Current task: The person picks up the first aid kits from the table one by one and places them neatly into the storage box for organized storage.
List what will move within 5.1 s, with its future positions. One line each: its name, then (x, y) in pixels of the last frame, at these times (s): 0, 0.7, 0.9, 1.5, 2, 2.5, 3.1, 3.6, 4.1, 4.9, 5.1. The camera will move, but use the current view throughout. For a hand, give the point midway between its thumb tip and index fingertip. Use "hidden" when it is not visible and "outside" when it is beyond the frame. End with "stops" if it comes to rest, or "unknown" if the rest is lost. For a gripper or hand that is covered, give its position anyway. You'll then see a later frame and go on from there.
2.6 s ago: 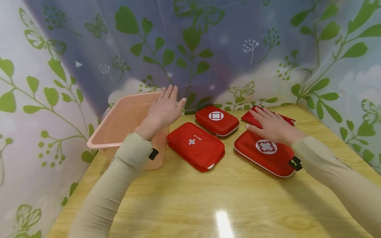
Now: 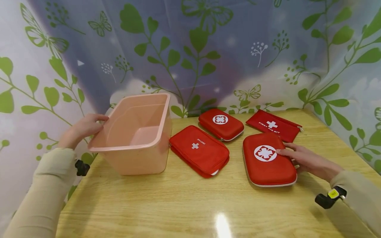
large red hard-shell first aid case: (268, 159) (265, 153) (264, 147) (257, 131) (253, 122) (252, 113) (252, 105) (250, 99) (248, 97) (243, 93) (242, 92)
left hand: (109, 122) (110, 123) (110, 123) (110, 123) (110, 122) (107, 125) (104, 131) (103, 133) stops
right hand: (274, 146) (274, 140) (273, 135) (267, 121) (263, 113) (261, 105) (260, 99) (258, 94) (257, 91) (253, 87) (252, 86)

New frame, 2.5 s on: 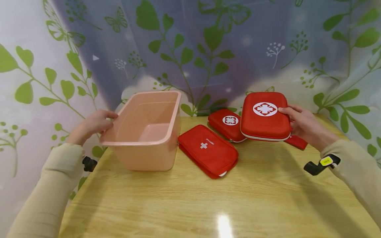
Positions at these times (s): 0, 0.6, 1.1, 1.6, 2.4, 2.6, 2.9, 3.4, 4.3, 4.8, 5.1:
large red hard-shell first aid case: (265, 116) (266, 107) (263, 101) (262, 99) (257, 94) (256, 94) (255, 92) (248, 93) (236, 94) (232, 93) (230, 93)
left hand: (119, 121) (116, 127) stops
right hand: (275, 108) (274, 101) (272, 96) (271, 93) (267, 89) (267, 87) (265, 86) (260, 86) (248, 87) (244, 88) (242, 88)

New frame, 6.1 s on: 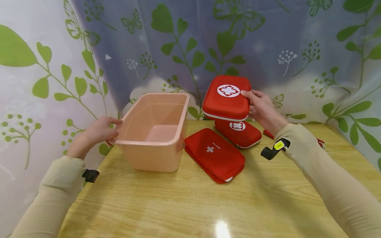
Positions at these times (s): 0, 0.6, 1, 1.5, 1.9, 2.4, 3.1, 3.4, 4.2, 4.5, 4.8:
large red hard-shell first aid case: (227, 97) (219, 96) (215, 96) (209, 95) (203, 96) (196, 97) (184, 97) (177, 97) (164, 101) (157, 104) (156, 105)
right hand: (240, 92) (234, 91) (230, 91) (223, 90) (219, 92) (211, 92) (199, 91) (193, 92) (178, 96) (168, 98) (166, 99)

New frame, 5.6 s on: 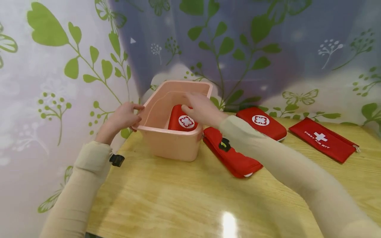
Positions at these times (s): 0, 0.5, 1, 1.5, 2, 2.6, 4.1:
right hand: (184, 102) (229, 126) (257, 129) (280, 133) (305, 135) (322, 135) (319, 132)

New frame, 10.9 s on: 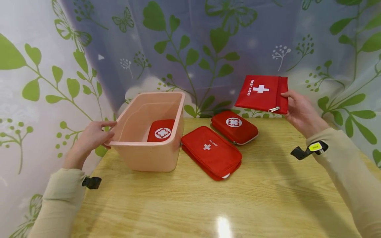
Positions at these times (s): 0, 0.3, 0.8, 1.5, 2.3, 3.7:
flat red FIRST AID KIT zip pouch: (263, 93) (256, 93) (245, 94) (230, 93) (212, 94) (177, 103)
right hand: (275, 91) (269, 91) (258, 91) (244, 91) (226, 91) (192, 100)

